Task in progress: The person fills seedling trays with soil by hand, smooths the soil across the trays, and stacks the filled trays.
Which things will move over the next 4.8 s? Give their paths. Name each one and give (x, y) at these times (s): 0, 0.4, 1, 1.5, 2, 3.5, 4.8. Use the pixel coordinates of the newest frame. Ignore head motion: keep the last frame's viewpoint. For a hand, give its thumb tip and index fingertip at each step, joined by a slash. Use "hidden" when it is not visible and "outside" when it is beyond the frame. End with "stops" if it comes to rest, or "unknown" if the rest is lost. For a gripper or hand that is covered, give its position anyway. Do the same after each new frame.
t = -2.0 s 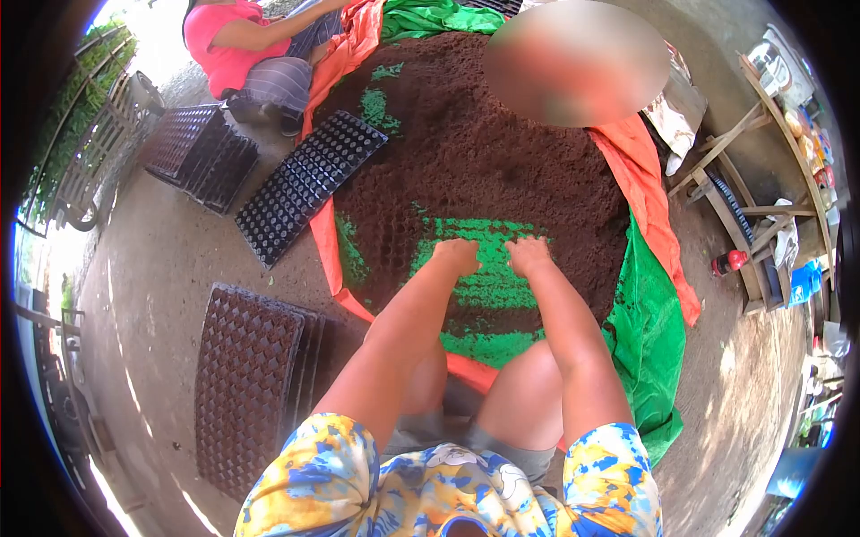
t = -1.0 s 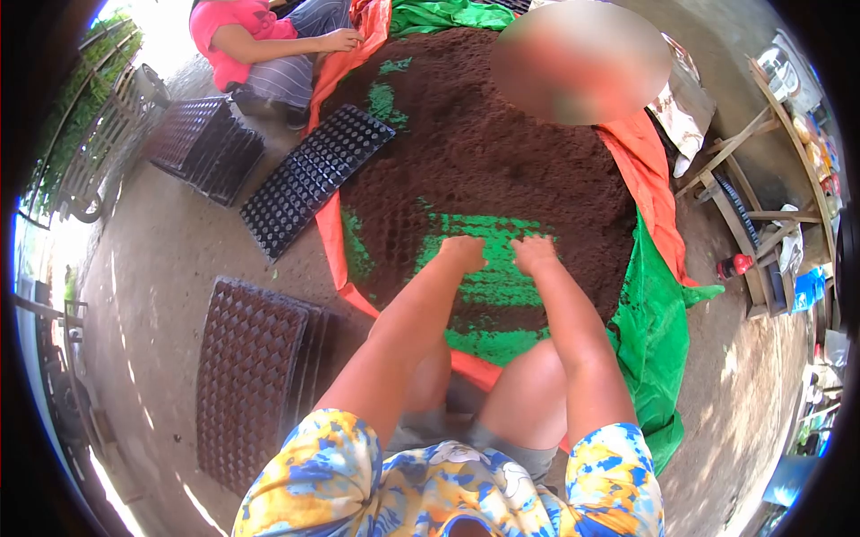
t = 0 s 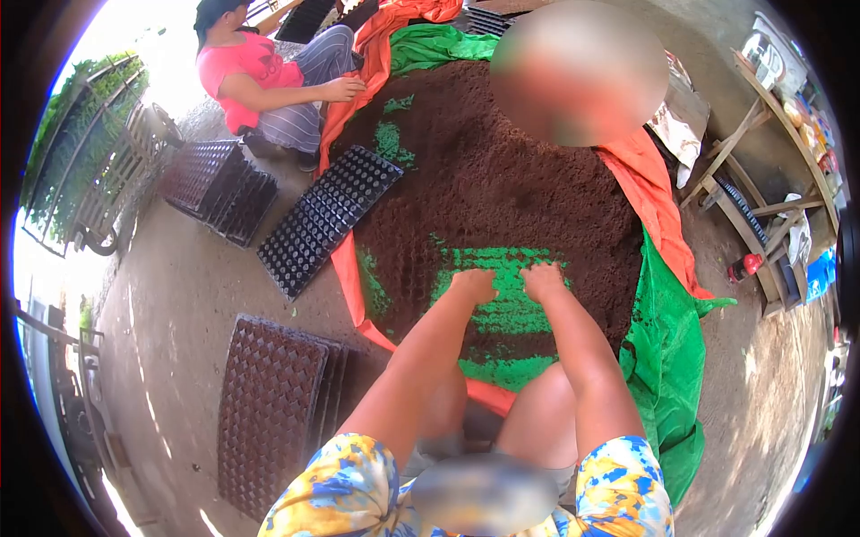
stack of black seedling trays: hidden hidden (395, 108) (371, 188) (411, 159) (695, 396) (678, 392)
left hand: (497, 294)/(490, 275) (497, 295)/(491, 276) (401, 214)/(399, 225) (357, 239)/(315, 257) (399, 168)/(374, 161) (564, 241)/(551, 219) (491, 295)/(486, 278)

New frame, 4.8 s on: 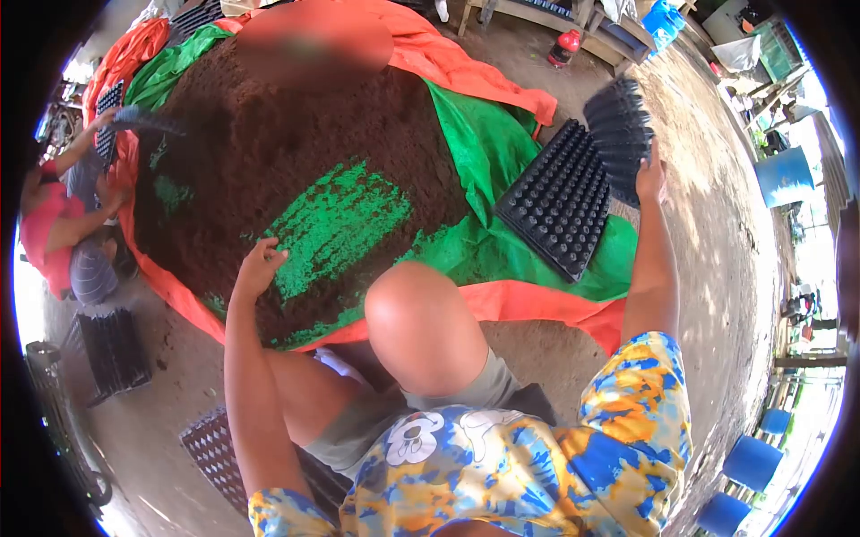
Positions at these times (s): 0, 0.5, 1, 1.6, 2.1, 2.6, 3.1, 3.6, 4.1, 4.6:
black seedling tray: (619, 134) (632, 104) (332, 2) (267, 252) (278, 249) (278, 250) (282, 246) (282, 246) (297, 246) (297, 246)
left hand: (284, 254)/(274, 242) (284, 255)/(274, 242) (270, 233)/(260, 219) (141, 270)/(138, 269) (221, 285)/(219, 284) (227, 281)/(222, 284) (222, 280)/(222, 283) (222, 275)/(222, 283) (220, 284)/(222, 290) (218, 292)/(220, 293)
right hand: (649, 157)/(661, 137) (670, 133)/(688, 117) (564, 44)/(563, 24) (426, 174)/(430, 152) (331, 191)/(319, 178) (313, 220)/(303, 205) (315, 220)/(302, 204) unknown

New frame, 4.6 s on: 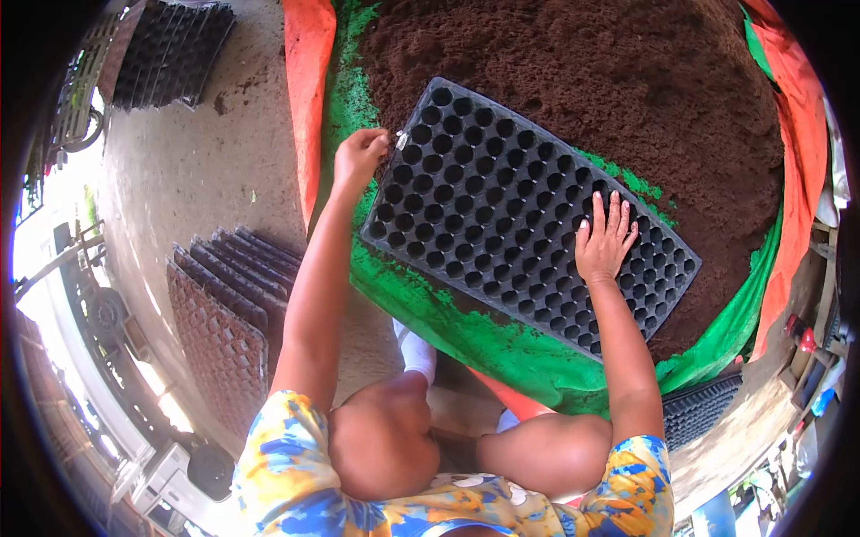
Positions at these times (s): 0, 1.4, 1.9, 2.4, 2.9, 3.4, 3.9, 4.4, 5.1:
black seedling tray: (524, 220) (524, 220) (524, 220) (524, 220) (524, 220) (524, 220) (524, 220) (524, 220) (521, 259)
left hand: (382, 137)/(383, 136) (246, 173)/(239, 165) (261, 167)/(252, 162) (370, 4)/(360, 0) outside (563, 25)/(542, 33) (560, 58)/(565, 65) (564, 89)/(563, 92) (393, 183)/(388, 175)

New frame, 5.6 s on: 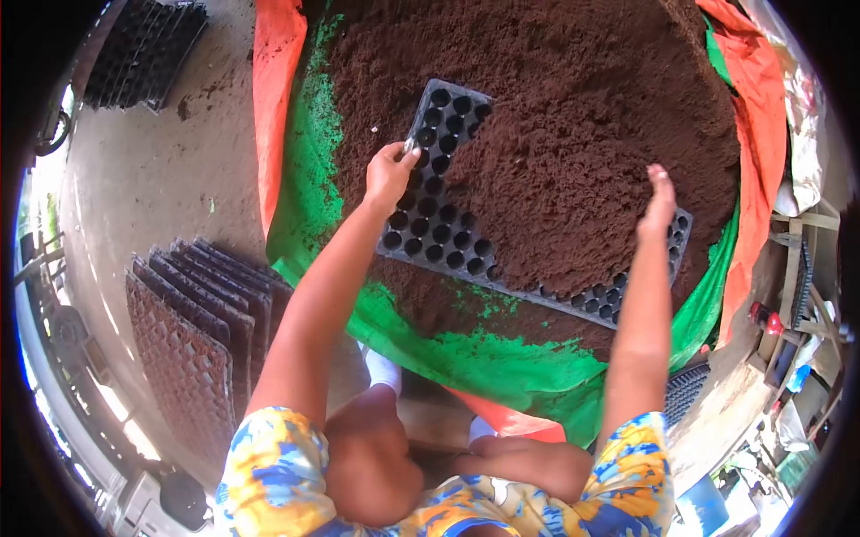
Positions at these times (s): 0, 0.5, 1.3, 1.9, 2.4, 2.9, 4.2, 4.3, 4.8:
black seedling tray: (532, 209) (527, 216) (527, 216) (527, 216) (527, 216) (527, 216) (527, 216) (527, 216) (533, 240)
left hand: (414, 150)/(408, 145) (350, 153)/(349, 147) (365, 154)/(361, 145) (326, 164)/(321, 155) (320, 159)/(318, 154) (330, 170)/(330, 163) (342, 209)/(354, 205) (345, 213)/(353, 206) (373, 231)/(376, 225)
right hand: (655, 170)/(652, 164) (441, 152)/(453, 117) (425, 254)/(427, 212) (498, 281)/(514, 250) (388, 198)/(384, 184) (391, 269)/(371, 223) (382, 226)/(406, 175) (429, 237)/(450, 188) (450, 323)/(459, 275)

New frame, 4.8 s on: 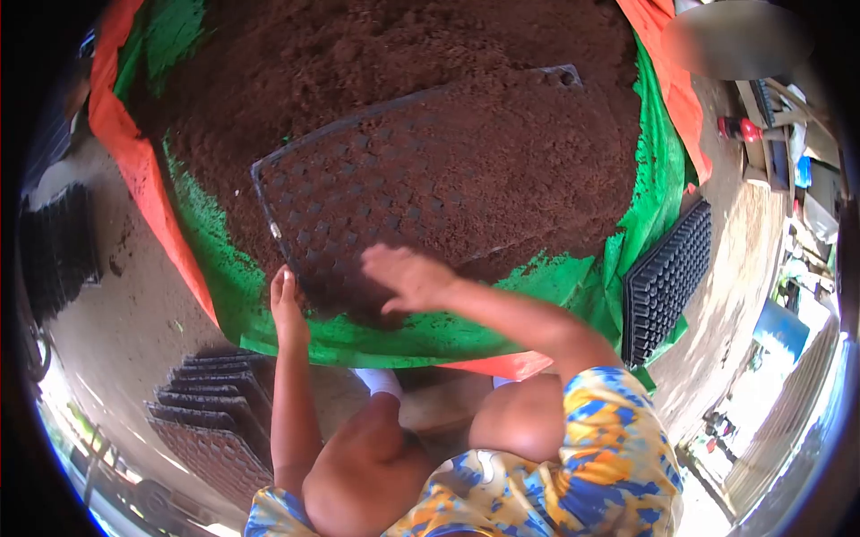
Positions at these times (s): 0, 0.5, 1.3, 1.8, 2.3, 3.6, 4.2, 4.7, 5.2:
black seedling tray: (430, 188) (419, 192) (386, 205) (365, 221) (370, 217) (362, 218) (348, 223) (345, 219) (353, 216)
left hand: (283, 273)/(286, 265) (269, 284)/(268, 294) (265, 288)/(261, 302) (231, 304)/(230, 315) (230, 305)/(229, 315) (226, 303)/(223, 312) (227, 301)/(226, 312) (227, 299)/(226, 310) (223, 298)/(222, 298)
right hand: (393, 311)/(374, 264) (441, 223)/(450, 167) (503, 119)/(513, 84) (359, 142)/(389, 103) (371, 226)/(380, 167) (454, 100)/(493, 75) (383, 280)/(359, 235) (278, 277)/(262, 224) (543, 141)/(568, 125)

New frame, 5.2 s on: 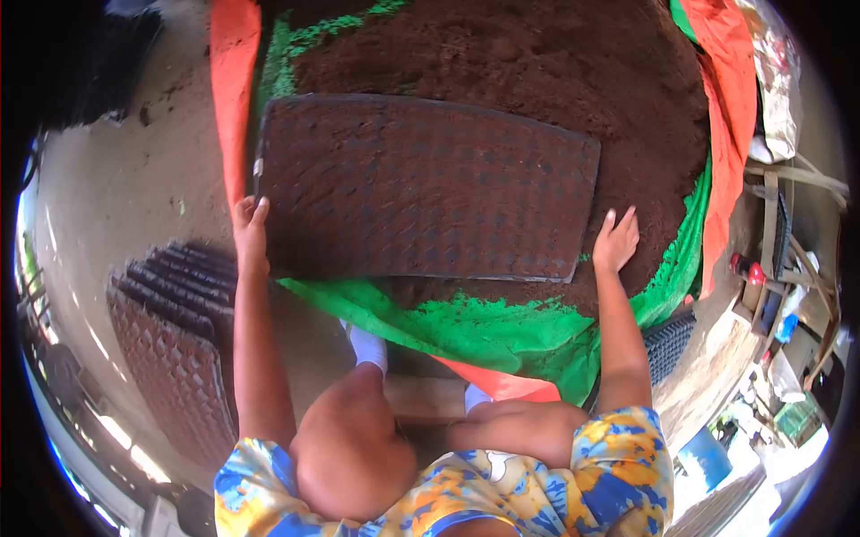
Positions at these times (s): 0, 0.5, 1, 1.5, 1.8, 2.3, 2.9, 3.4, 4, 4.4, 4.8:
black seedling tray: (427, 188) (445, 201) (93, 397) (180, 407) (194, 362) (170, 415) stops
black seedling tray: hidden hidden hidden hidden hidden (655, 399) (658, 392) (694, 420) (698, 412) (717, 421) (768, 424)
left hand: (264, 199)/(259, 198) (255, 197)/(244, 211) (122, 479)/(122, 468) (207, 482)/(213, 481) (185, 470)/(185, 469) (332, 383)/(330, 359) (336, 375)/(332, 334) (279, 403)/(273, 365) (214, 407)/(208, 377) (214, 414)/(206, 384) (250, 430)/(244, 401)
right hand: (611, 209)/(633, 207) (637, 220)/(641, 221) unknown

